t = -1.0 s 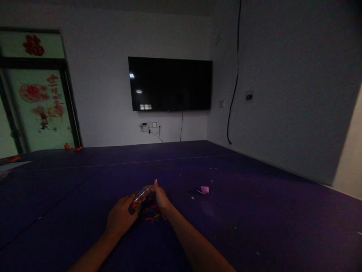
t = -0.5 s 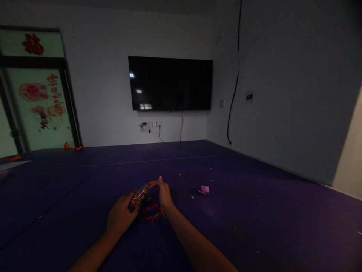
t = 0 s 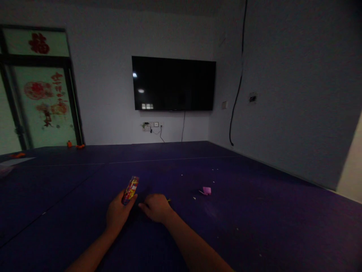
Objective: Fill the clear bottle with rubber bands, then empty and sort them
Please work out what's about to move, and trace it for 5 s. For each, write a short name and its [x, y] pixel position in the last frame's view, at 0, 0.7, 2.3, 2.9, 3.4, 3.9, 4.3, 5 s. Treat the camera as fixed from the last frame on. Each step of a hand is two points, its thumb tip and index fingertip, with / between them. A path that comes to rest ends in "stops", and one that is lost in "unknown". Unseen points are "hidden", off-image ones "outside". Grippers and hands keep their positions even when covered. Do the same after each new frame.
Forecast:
small clear bottle: [131, 190] [131, 191] [149, 208] [146, 204] stops
left hand: [135, 194]/[131, 192] [136, 194]/[132, 191] [145, 216]/[148, 203] [144, 211]/[145, 200] [134, 210]/[143, 198] [133, 210]/[143, 199] [135, 210]/[145, 197] [139, 212]/[147, 197]
right hand: [139, 207]/[145, 209] [152, 199]/[152, 196] unknown

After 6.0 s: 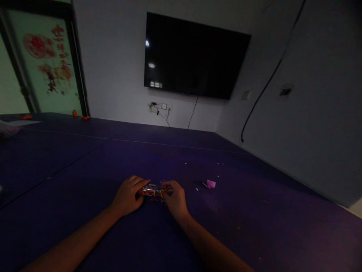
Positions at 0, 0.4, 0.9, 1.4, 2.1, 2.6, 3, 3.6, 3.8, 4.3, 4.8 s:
small clear bottle: [149, 190] [148, 185] [140, 174] [140, 174] [142, 175] [143, 176] [144, 176] [153, 193] stops
bunch of colorful rubber bands: [159, 196] [157, 196] [157, 196] hidden hidden hidden [160, 193] [168, 182] [168, 181] [167, 180] [162, 187]
left hand: [140, 195]/[152, 182] [140, 191]/[148, 179] [144, 183]/[142, 175] [145, 183]/[142, 175] [146, 184]/[143, 176] [146, 185]/[144, 178] [146, 186]/[144, 177] [149, 200]/[153, 187] [149, 201]/[153, 187] [147, 201]/[153, 188] [147, 198]/[151, 186]
right hand: [164, 192]/[161, 187] [165, 188]/[161, 183] [163, 188]/[161, 179] [148, 204]/[147, 190] [150, 204]/[149, 190] [150, 194]/[151, 195] [159, 172]/[164, 186] [179, 163]/[173, 176] [178, 163]/[173, 175] [171, 165]/[166, 174] [163, 170]/[162, 167]

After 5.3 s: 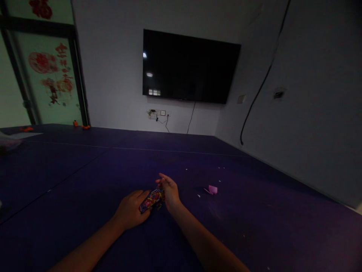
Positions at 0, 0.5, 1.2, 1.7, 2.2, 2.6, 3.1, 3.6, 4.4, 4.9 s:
small clear bottle: [152, 200] [150, 197] [149, 198] [153, 204] [144, 187] [139, 181] [142, 184] [143, 186] [131, 178] [132, 179]
left hand: [148, 207]/[151, 194] [146, 206]/[148, 193] [147, 204]/[149, 191] [149, 210]/[155, 195] [146, 193]/[144, 184] [142, 188]/[139, 181] [144, 192]/[142, 184] [143, 192]/[142, 184] [137, 184]/[133, 182] [138, 184]/[134, 181]
right hand: [162, 177]/[159, 175] [167, 175]/[154, 178] [160, 189]/[159, 170] [155, 201]/[147, 187] [161, 177]/[155, 178] [155, 191]/[149, 191] [154, 192]/[152, 177] [159, 189]/[154, 180] [157, 193]/[160, 184] [163, 188]/[159, 180]

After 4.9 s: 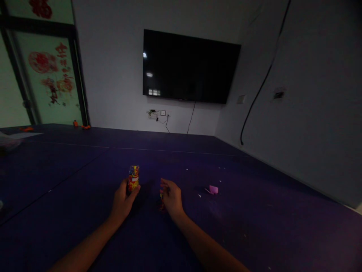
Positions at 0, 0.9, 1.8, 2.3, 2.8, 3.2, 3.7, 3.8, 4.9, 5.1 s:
small clear bottle: [133, 179] [135, 179] [148, 190] [150, 195] [150, 195] [150, 196] [133, 178] [133, 178] [146, 185] [146, 185]
bunch of colorful rubber bands: [162, 201] [159, 202] [158, 203] [162, 200] [167, 215] stops
left hand: [139, 184]/[135, 181] [140, 185]/[137, 182] [147, 196]/[147, 186] [151, 200]/[152, 190] [150, 201]/[152, 189] [151, 202]/[153, 189] [139, 184]/[137, 181] [139, 184]/[136, 182] [148, 193]/[146, 183] [148, 193]/[145, 183]
right hand: [164, 187]/[160, 180] [165, 183]/[161, 175] [161, 202]/[155, 205] [163, 184]/[161, 184] [165, 186]/[160, 180] [164, 187]/[160, 183] [140, 216]/[137, 206] [136, 225]/[137, 209] [166, 199]/[159, 198] [165, 213]/[161, 201]

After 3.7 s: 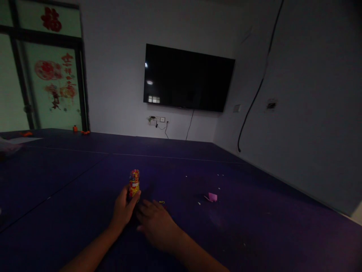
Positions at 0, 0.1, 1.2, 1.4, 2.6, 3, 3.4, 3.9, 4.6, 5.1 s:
small clear bottle: [134, 185] [133, 184] [146, 192] [146, 193] [151, 200] [151, 203] [151, 205] [145, 192] stops
bunch of colorful rubber bands: [162, 202] [162, 202] [162, 202] [162, 202] [162, 202] [162, 202] [162, 202] [162, 202] [164, 225] [171, 229]
left hand: [140, 191]/[137, 188] [139, 191]/[136, 189] [149, 200]/[146, 190] [148, 200]/[145, 190] [151, 208]/[152, 196] [152, 211]/[153, 198] [152, 212]/[153, 198] [148, 201]/[146, 191] stops
right hand: [140, 225]/[137, 214] [136, 234]/[137, 217] [166, 207]/[159, 205] [165, 221]/[161, 209] [169, 191]/[164, 190] [164, 192]/[162, 189] [163, 194]/[159, 189] [171, 194]/[161, 190] [164, 237]/[155, 225] [164, 217]/[160, 221]

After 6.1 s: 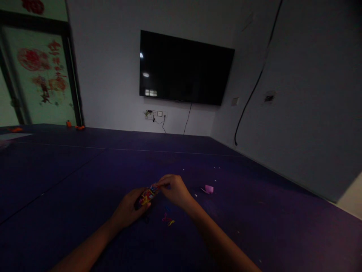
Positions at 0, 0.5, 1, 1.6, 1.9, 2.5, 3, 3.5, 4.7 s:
small clear bottle: [147, 197] [143, 188] [136, 181] [137, 183] [138, 181] [143, 186] [144, 187] [146, 187] [147, 190]
left hand: [148, 203]/[150, 191] [146, 196]/[145, 186] [141, 188]/[138, 183] [141, 191]/[139, 183] [141, 190]/[139, 183] [145, 195]/[143, 185] [146, 196]/[143, 186] [147, 196]/[145, 186] [147, 199]/[146, 188]
right hand: [162, 187]/[152, 188] [165, 180]/[155, 175] [145, 222]/[143, 218] [149, 210]/[143, 204] [160, 210]/[163, 214] [169, 215]/[163, 219] [165, 217]/[162, 214] [164, 213]/[157, 214] [154, 212]/[151, 211]

